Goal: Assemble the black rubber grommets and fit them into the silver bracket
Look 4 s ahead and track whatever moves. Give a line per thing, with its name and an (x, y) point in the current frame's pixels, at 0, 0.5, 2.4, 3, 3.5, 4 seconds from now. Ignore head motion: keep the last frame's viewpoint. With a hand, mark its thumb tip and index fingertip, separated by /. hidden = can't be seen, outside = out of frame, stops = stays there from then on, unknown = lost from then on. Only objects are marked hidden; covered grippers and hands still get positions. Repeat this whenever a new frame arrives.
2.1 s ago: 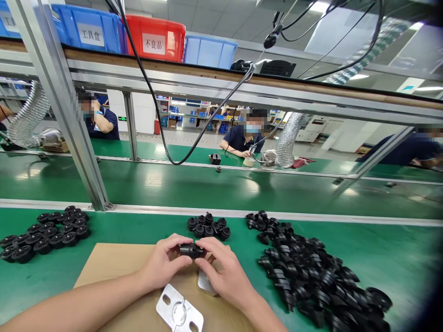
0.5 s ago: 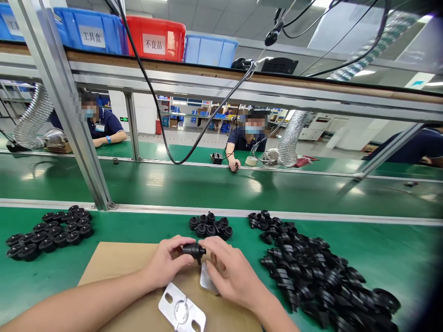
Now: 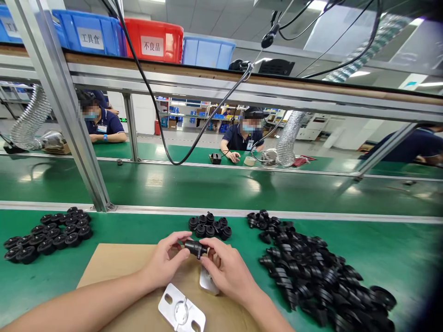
round black grommet cap: hidden hidden hidden hidden (161, 227) (186, 249)
left hand: (187, 249)/(192, 235) (187, 251)/(192, 234) (104, 212)/(102, 208) (101, 218)/(100, 213) (164, 231)/(165, 227) (194, 260)/(193, 247)

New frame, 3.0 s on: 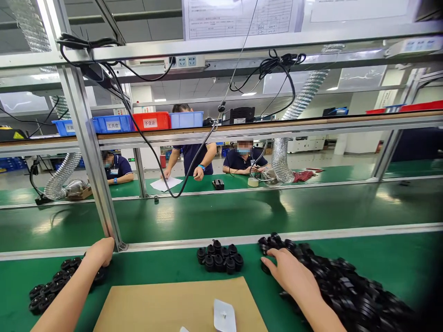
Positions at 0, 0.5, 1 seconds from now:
round black grommet cap: hidden (170, 263) (195, 284)
left hand: (113, 259)/(113, 254) (173, 268)/(174, 264) (203, 296)/(202, 281)
right hand: (268, 256)/(268, 255) (262, 265)/(265, 266) (235, 253)/(231, 251)

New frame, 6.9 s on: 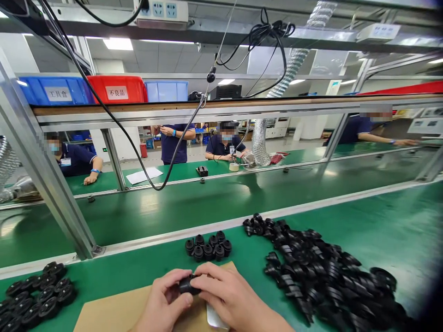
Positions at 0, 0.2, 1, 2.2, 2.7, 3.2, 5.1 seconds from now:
left hand: (192, 297)/(193, 275) (193, 300)/(193, 278) (194, 302)/(194, 279) (193, 300)/(192, 281) (193, 296)/(190, 277) (192, 297)/(192, 278) outside/(190, 304)
right hand: (205, 291)/(190, 289) (200, 295)/(189, 282) (199, 294)/(197, 289) (199, 296)/(194, 289) (195, 288)/(196, 287) (198, 295)/(192, 284) unknown

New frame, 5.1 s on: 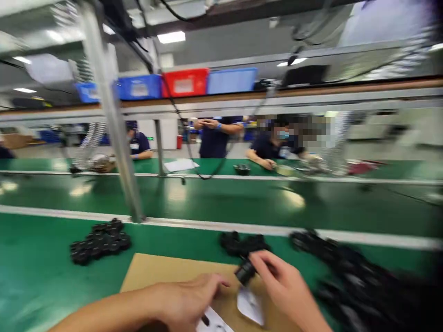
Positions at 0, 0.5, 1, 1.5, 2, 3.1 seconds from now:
round black grommet cap: hidden (244, 281) (239, 302) (238, 296) (236, 295) (233, 310)
black ribbed grommet body: hidden (250, 273) (241, 291) (240, 287) (238, 286) (234, 305)
silver slotted bracket: (213, 324) (233, 314) (233, 314) (233, 309) (233, 309) (233, 317)
silver square block: (250, 306) (250, 306) (250, 306) (250, 306) (250, 306) (264, 301)
left hand: outside/(233, 290) (234, 330)/(232, 276) (233, 327)/(230, 275) (235, 312)/(229, 270) (233, 302)/(229, 267) outside/(233, 273)

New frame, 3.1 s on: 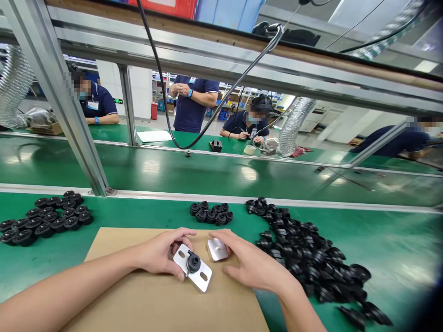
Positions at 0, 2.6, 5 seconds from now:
silver square block: (217, 249) hidden (185, 254)
left hand: (187, 285)/(197, 235) (191, 261)/(197, 220) (189, 305)/(182, 214)
right hand: (232, 267)/(209, 238) (201, 244)/(192, 232) (194, 271)/(190, 258)

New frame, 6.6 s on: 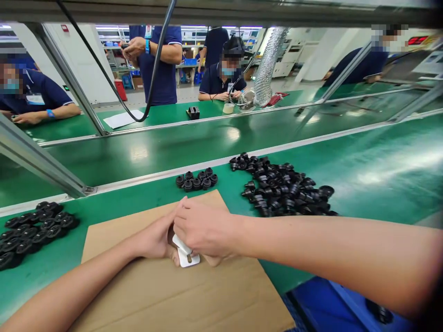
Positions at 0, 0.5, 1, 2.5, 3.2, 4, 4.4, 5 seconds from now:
black rubber grommet: hidden hidden hidden hidden (218, 182) (187, 215) (186, 216) (185, 211)
silver slotted bracket: (187, 255) (188, 255) (185, 254) (186, 245) (186, 226) stops
silver square block: (182, 243) (180, 237) (217, 244) (219, 249) stops
left hand: (184, 264)/(184, 198) (188, 271)/(181, 199) (178, 254)/(184, 240) (183, 268)/(192, 219) (180, 236)/(185, 205) (182, 229)/(181, 200) (182, 227)/(182, 200) (181, 222)/(179, 197)
right hand: (197, 247)/(189, 238) (191, 250)/(183, 229) (210, 258)/(204, 236) (273, 217)/(268, 214) (223, 172)/(219, 177) (192, 206)/(180, 209) (190, 207)/(181, 211) (188, 218)/(177, 206)

